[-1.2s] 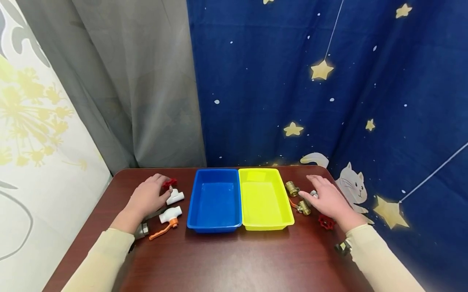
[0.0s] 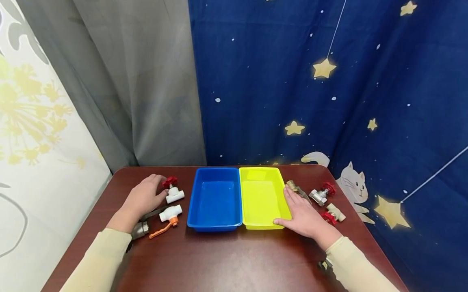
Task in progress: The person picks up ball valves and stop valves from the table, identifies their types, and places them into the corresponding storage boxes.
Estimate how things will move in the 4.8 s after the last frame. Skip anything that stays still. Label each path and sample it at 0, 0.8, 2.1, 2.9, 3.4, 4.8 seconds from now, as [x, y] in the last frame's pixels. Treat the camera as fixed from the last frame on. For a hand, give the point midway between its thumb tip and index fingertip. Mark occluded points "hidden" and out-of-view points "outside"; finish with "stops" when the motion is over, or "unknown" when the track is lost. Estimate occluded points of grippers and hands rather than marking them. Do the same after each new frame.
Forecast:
white stop valve with red handwheel: [173, 190] [173, 190] [177, 189] [178, 182] [182, 176] [215, 175]
left hand: [161, 186] [167, 186] [170, 189] [174, 180] [179, 175] [212, 174]

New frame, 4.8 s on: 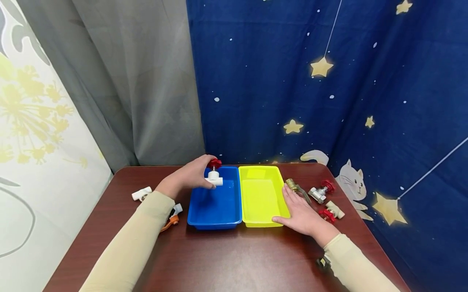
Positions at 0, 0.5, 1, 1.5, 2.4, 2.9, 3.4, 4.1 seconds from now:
white stop valve with red handwheel: [214, 174] [224, 174] [227, 175] [228, 178] [231, 181] [231, 184] stops
left hand: [212, 172] [221, 172] [224, 174] [225, 178] [227, 180] stops

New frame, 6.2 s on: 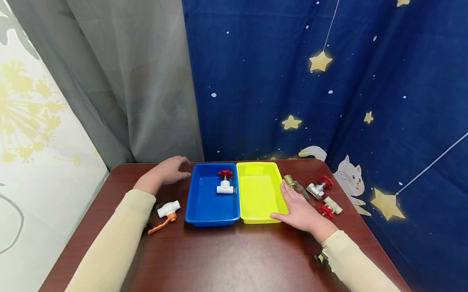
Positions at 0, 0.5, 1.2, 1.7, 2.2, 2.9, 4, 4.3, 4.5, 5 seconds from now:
white stop valve with red handwheel: [142, 196] [142, 196] [142, 196] [142, 196] [144, 194] hidden [149, 190] [153, 186] [156, 183] [165, 177]
left hand: [185, 169] [156, 174] [138, 179] [138, 187] [138, 194] unknown

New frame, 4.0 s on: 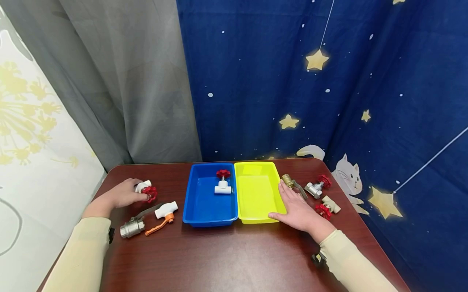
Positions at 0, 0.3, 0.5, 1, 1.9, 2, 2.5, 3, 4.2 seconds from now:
white stop valve with red handwheel: [146, 191] [150, 187] [153, 184] [162, 178] [186, 174] [189, 174] [199, 175] [204, 177] [209, 179]
left hand: [140, 191] [143, 187] [146, 185] [157, 179] [181, 174] [184, 174] [196, 176] [201, 177] [205, 178]

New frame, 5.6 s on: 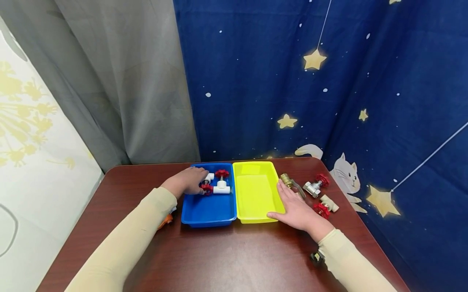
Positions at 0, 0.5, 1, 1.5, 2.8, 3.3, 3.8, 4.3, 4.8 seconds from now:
left hand: [203, 182] [203, 185] [203, 185] [203, 184] [191, 180] [187, 184] [190, 193] [189, 201] unknown

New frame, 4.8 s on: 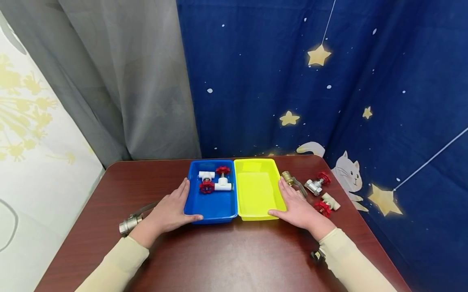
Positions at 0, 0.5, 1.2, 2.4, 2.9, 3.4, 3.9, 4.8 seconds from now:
beige stop valve with red handwheel: [327, 204] [327, 204] [327, 204] [322, 201] [323, 201] [322, 201] [321, 202] [314, 191]

